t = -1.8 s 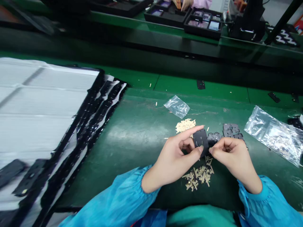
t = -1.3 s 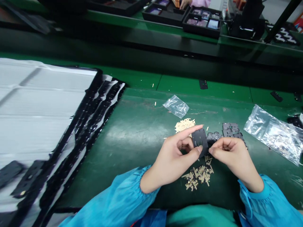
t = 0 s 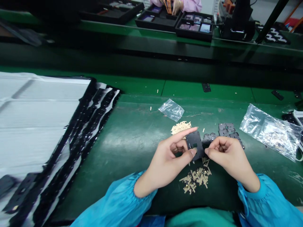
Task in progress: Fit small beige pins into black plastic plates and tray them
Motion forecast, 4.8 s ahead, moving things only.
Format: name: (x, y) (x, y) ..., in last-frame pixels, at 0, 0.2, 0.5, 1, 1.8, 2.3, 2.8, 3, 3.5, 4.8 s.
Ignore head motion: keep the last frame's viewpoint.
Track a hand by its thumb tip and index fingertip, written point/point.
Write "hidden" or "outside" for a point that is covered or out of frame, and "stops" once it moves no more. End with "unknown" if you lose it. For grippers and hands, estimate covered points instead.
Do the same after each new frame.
black plastic plate: (195, 146) (194, 145) (195, 145) (197, 148) (202, 146) (209, 105) (210, 89) stops
small flex piece with beige backing: hidden hidden hidden hidden hidden hidden hidden (211, 158) (208, 159) (197, 159)
left hand: (196, 149)/(197, 128) (195, 148)/(195, 127) (196, 150)/(197, 129) (198, 153)/(200, 131) (202, 150)/(204, 134) (197, 145)/(199, 133) outside (200, 172)/(205, 170) (203, 178)/(206, 170) (193, 158)/(195, 165)
right hand: (205, 150)/(210, 154) (206, 148)/(208, 152) (200, 153)/(203, 159) (199, 169)/(205, 164) (205, 153)/(202, 155) (210, 112)/(212, 123) (220, 143)/(220, 142) (217, 159)/(215, 156) (213, 158)/(212, 158) (201, 161)/(202, 165)

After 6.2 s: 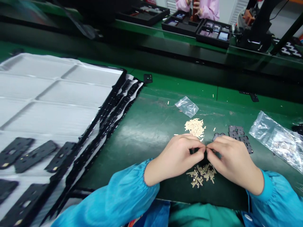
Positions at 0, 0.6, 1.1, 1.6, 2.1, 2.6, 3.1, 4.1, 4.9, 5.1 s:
black plastic plate: (218, 136) (218, 136) (218, 136) (218, 136) (218, 136) (218, 136) (219, 137) (220, 141) (210, 153) (208, 136)
small flex piece with beige backing: (206, 147) (205, 147) (200, 149) (200, 150) (200, 143) (202, 150) (196, 145) hidden (216, 127) (216, 122)
left hand: (204, 149)/(205, 158) (203, 150)/(206, 157) (197, 151)/(199, 157) (198, 154)/(199, 154) (199, 147)/(200, 152) (198, 154)/(202, 159) (193, 150)/(198, 145) (218, 144)/(216, 141) (217, 153)/(216, 151) (212, 136)/(208, 125)
right hand: (208, 148)/(208, 155) (208, 149)/(205, 155) (208, 140)/(209, 148) (200, 148)/(203, 151) (204, 142)/(205, 143) (205, 151)/(201, 156) (211, 141)/(208, 142) (242, 133)/(243, 134) (222, 148)/(222, 127) (213, 145)/(216, 123)

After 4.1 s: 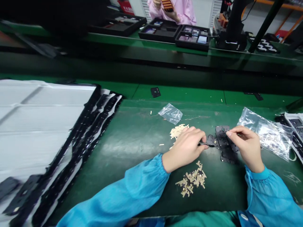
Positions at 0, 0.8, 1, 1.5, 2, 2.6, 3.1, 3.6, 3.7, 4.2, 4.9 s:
black plastic plate: (208, 144) (192, 160) (192, 141) (190, 138) (187, 139) (188, 144) (188, 145) (188, 146) (188, 146) stops
small flex piece with beige backing: hidden (197, 133) (199, 126) (199, 124) (199, 144) (197, 146) (198, 148) (198, 152) (197, 153) (199, 152) hidden
left hand: (207, 147)/(205, 144) (198, 159)/(201, 157) (195, 142)/(193, 130) unknown
right hand: (227, 133)/(228, 134) (207, 152)/(201, 132) (198, 150)/(199, 127) (193, 144)/(198, 126) (197, 143)/(200, 145) (201, 147)/(201, 153) (200, 150)/(201, 154) (199, 152)/(200, 154) (199, 152)/(201, 155) (202, 154)/(201, 156) (199, 154)/(202, 157)

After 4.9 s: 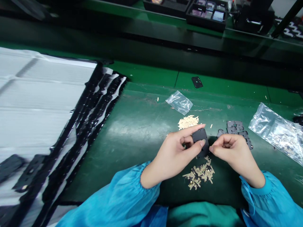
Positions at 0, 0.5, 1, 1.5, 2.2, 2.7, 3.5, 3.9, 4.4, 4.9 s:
black plastic plate: (201, 143) (201, 143) (200, 143) (199, 143) (205, 152) (204, 146) (206, 141) (230, 90) hidden hidden
left hand: (203, 142)/(205, 126) (206, 143)/(207, 126) (206, 142)/(207, 126) (204, 141)/(206, 125) (208, 150)/(210, 132) (207, 143)/(209, 127) (211, 139)/(209, 127) (199, 130)/(194, 113) (204, 178)/(209, 170) (210, 161)/(212, 165)
right hand: (211, 149)/(213, 153) (210, 150)/(214, 154) (210, 151)/(214, 155) (209, 150)/(214, 151) (206, 152)/(208, 154) (209, 156)/(215, 162) (210, 149)/(212, 153) (226, 104)/(225, 116) (210, 158)/(208, 159) (209, 161)/(214, 158)

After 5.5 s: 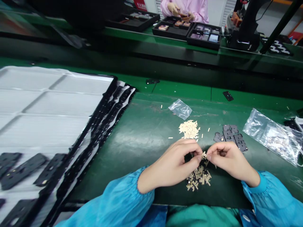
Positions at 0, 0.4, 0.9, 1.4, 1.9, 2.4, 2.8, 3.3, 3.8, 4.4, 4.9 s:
black plastic plate: (152, 81) (152, 81) (152, 81) (152, 81) (152, 81) (152, 81) (152, 81) (172, 84) (173, 83) (194, 105) (204, 127)
small flex piece with beige backing: (205, 154) (206, 148) (206, 154) (208, 147) (203, 148) (204, 151) hidden hidden hidden (236, 111) (215, 119)
left hand: (200, 156)/(201, 163) (201, 151)/(204, 150) (203, 154)/(204, 158) (194, 144)/(195, 149) (201, 153)/(207, 154) (200, 155)/(207, 156) (187, 112)/(190, 112) (171, 86)/(167, 82) (172, 87)/(170, 81) (193, 103)/(187, 108) (199, 132)/(197, 141)
right hand: (207, 159)/(205, 161) (210, 153)/(207, 156) (209, 155)/(206, 160) (213, 151)/(209, 155) (207, 155)/(205, 153) (207, 151)/(207, 154) (233, 137)/(235, 139) (230, 135)/(230, 136) (226, 136)/(227, 137) (224, 136)/(234, 115) (208, 140)/(216, 121)

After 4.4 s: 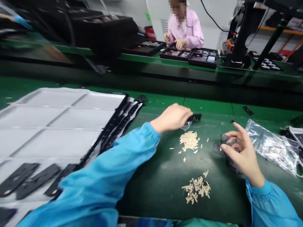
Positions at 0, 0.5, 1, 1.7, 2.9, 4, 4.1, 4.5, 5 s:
black plastic plate: (194, 118) (196, 132) (187, 130) (186, 129) (184, 130) stops
small flex piece with beige backing: (232, 122) (213, 129) (208, 151) (205, 154) (206, 157) stops
left hand: (193, 115)/(188, 120) (198, 142)/(197, 151) (198, 145)/(200, 140) (198, 149)/(202, 145) (198, 150)/(202, 143) (198, 150)/(202, 144) (198, 150)/(202, 144) (199, 150)/(203, 147) (199, 150)/(203, 147)
right hand: (222, 146)/(231, 126) (207, 150)/(214, 132) (210, 151)/(211, 153) (207, 154)/(208, 161) (208, 157)/(207, 160) stops

